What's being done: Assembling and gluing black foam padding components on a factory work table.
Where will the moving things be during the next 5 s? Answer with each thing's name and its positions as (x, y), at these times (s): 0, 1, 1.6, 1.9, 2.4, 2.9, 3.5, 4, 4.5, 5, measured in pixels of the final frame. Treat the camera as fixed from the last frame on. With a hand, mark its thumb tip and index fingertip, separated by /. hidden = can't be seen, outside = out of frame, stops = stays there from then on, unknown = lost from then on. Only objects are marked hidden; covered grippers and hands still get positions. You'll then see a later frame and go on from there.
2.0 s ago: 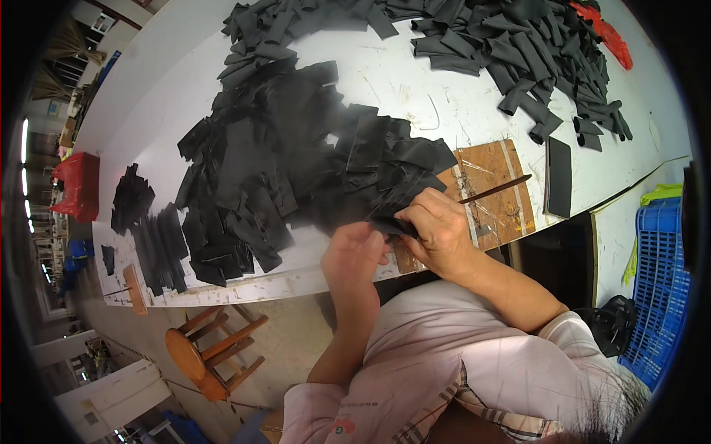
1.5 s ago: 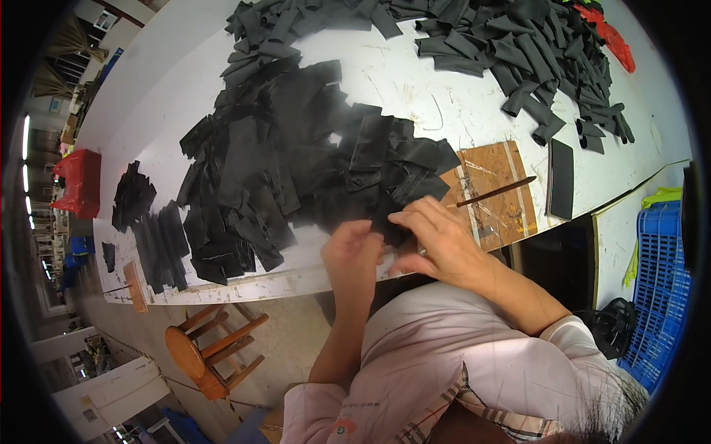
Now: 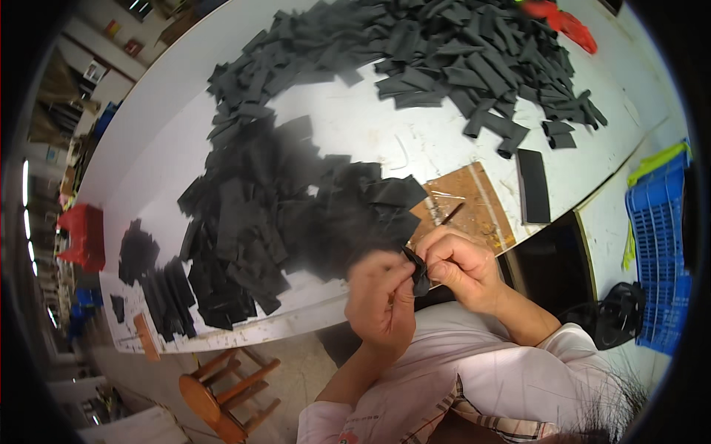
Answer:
black fabric sleeve: (417, 272) (413, 234) (399, 227) (430, 228) (427, 233) (430, 235) (399, 229) (460, 116) stops
black fabric sleeve: hidden hidden hidden hidden hidden hidden hidden (406, 250) (364, 263) (369, 271)
left hand: (410, 272)/(405, 256) (414, 226)/(422, 201) (412, 226)/(411, 219) (469, 227)/(470, 214) (467, 224)/(462, 210) (449, 214)/(447, 209) (401, 212)/(396, 208) (382, 240)/(373, 239) (367, 276)/(358, 259) (347, 268)/(347, 259)
right hand: (431, 269)/(434, 271) (434, 211)/(440, 224) (448, 235)/(456, 226) (450, 233)/(455, 226) (450, 233)/(448, 225) (445, 235)/(448, 226) (446, 227)/(456, 223) (428, 270)/(435, 253) (380, 267)/(382, 254) (368, 265)/(369, 255)

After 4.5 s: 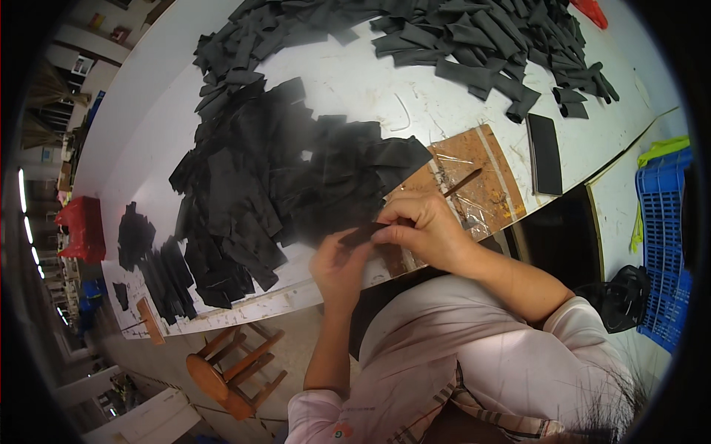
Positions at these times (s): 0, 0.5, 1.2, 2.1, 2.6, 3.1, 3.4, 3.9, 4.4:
black fabric sleeve: (362, 234) (362, 246) (375, 266) (370, 229) (413, 263) (440, 186) (445, 188) (440, 184) (466, 191)
left hand: (367, 248)/(356, 229) (343, 241)/(343, 230) (368, 253)/(360, 249) (369, 232)/(364, 222) (406, 258)/(404, 237) (410, 173)/(430, 150) (429, 184)/(426, 147) (436, 188)/(431, 172) (471, 194)/(467, 175)
right hand: (380, 239)/(382, 224) (366, 237)/(366, 225) (378, 250)/(386, 241) (381, 228)/(384, 234) (425, 245)/(428, 245) (455, 168)/(459, 187) (448, 169)/(451, 179) (455, 203)/(461, 195) (459, 196)/(456, 188)

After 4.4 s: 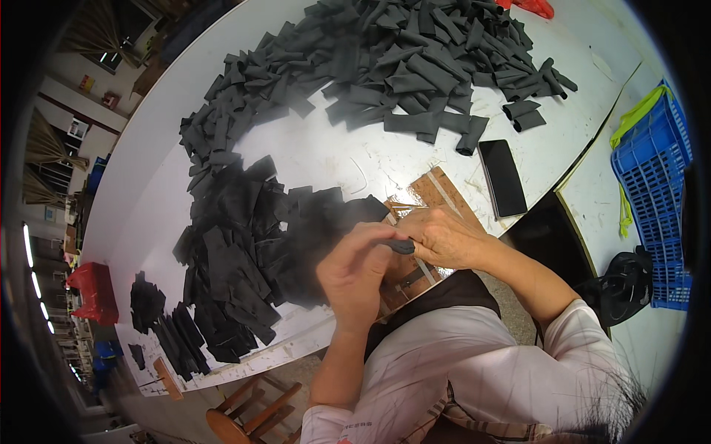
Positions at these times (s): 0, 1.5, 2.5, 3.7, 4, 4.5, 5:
black fabric sleeve: (397, 245) (429, 78) stops
black fabric sleeve: hidden (346, 300) (365, 327) (348, 295) (339, 292) (347, 316) (362, 308)
left hand: (393, 249)/(389, 233) (362, 313)/(349, 297) (343, 326)/(345, 321) (350, 298)/(337, 281) (332, 294)/(319, 281) (348, 334)/(337, 292) (350, 310)/(341, 289)
right hand: (406, 245)/(404, 238) (348, 298)/(350, 294) (357, 324)/(358, 316) (356, 292)/(353, 289) (344, 285)/(352, 292) (349, 306)/(352, 306) (374, 302)/(380, 296)

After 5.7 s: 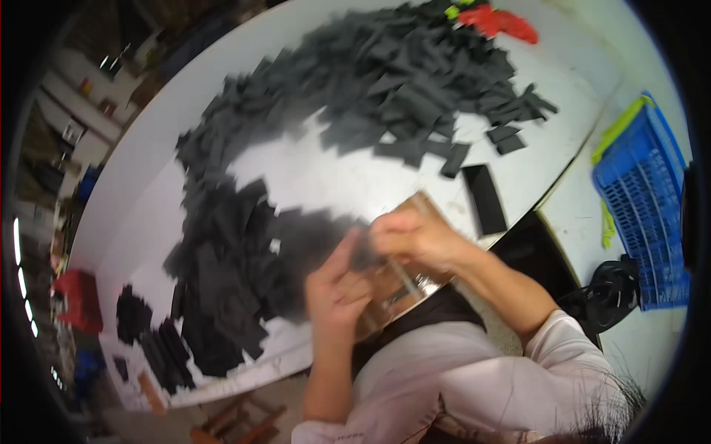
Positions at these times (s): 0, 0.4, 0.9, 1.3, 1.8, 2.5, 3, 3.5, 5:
black fabric sleeve: (364, 251) (344, 261) (345, 259) (334, 263) (344, 249) (372, 255) (350, 261) (374, 262) (382, 96)
left hand: (340, 256)/(351, 232) (331, 275)/(342, 238) (344, 258)/(339, 255) (317, 250)/(332, 226) (327, 248)/(337, 231) (356, 261)/(342, 232) (352, 263)/(350, 253) (358, 262)/(355, 249) (311, 269)/(313, 272)
right hand: (373, 242)/(376, 255) (354, 250)/(363, 263) (357, 253)/(364, 262) (355, 246)/(362, 258) (354, 245)/(367, 259) (374, 245)/(376, 247) (382, 267)/(390, 261) (381, 264)/(393, 256) (363, 317)/(365, 292)

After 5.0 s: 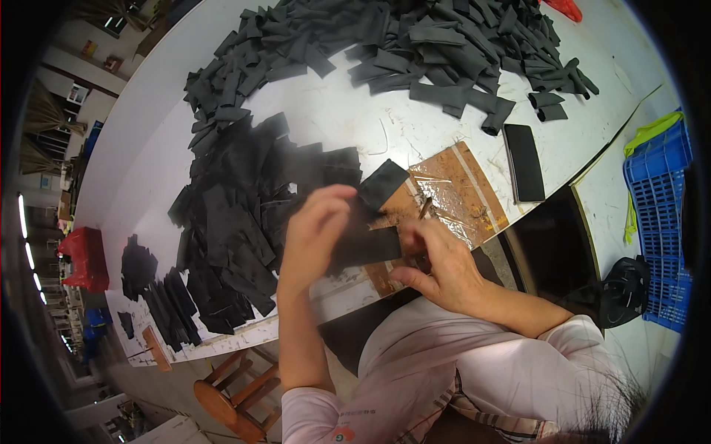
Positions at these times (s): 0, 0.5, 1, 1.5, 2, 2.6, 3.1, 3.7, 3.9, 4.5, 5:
black fabric sleeve: (372, 245) (381, 248) (376, 264) (372, 255) (397, 253) (404, 251) (386, 243) (383, 252) (408, 266) (438, 246) (448, 296)
left hand: (344, 214)/(345, 217) (345, 269)/(345, 260) (353, 273)/(360, 269) (355, 270)/(356, 266) (379, 271)/(378, 267) (392, 270)/(387, 265) (387, 259)/(384, 256) (367, 263)/(364, 243) (385, 279)/(377, 253) (431, 258)/(394, 226) (436, 286)/(429, 226)
right hand: (398, 274)/(403, 246) (393, 253)/(387, 244) (403, 262)/(398, 259) (459, 241)/(477, 221) (505, 175)/(536, 156) (488, 195)/(514, 167) (408, 261)/(409, 254) (394, 264)/(394, 270) (407, 260)/(408, 266) (443, 246)/(452, 248) (453, 258)/(454, 266)

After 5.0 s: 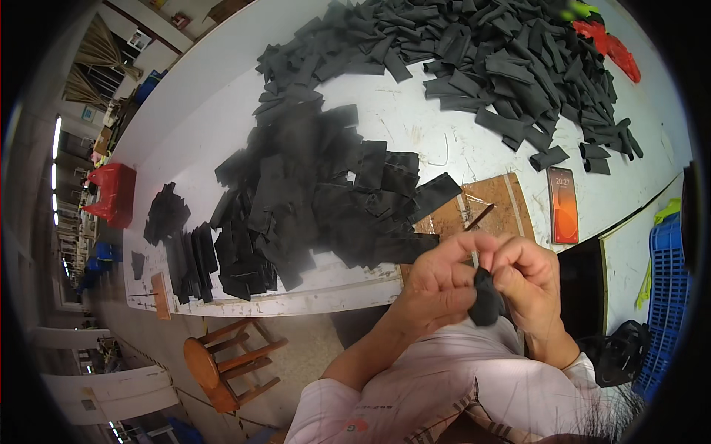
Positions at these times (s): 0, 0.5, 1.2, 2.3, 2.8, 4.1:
black fabric sleeve: (484, 297) (483, 250) (465, 222) (472, 218) (456, 227) hidden
black fabric sleeve: (435, 195) (435, 195) (435, 195) (435, 195) (435, 195) (392, 254)
left hand: (477, 285)/(481, 234) (473, 243)/(477, 227) (454, 225)/(459, 204) (488, 227)/(487, 213) (433, 195)/(438, 192) (374, 256)/(379, 247)
right hand: (497, 263)/(496, 272) (497, 232)/(502, 238) (472, 213)/(475, 227) (471, 236)/(470, 228) (471, 236)/(475, 226) (404, 255)/(408, 249)

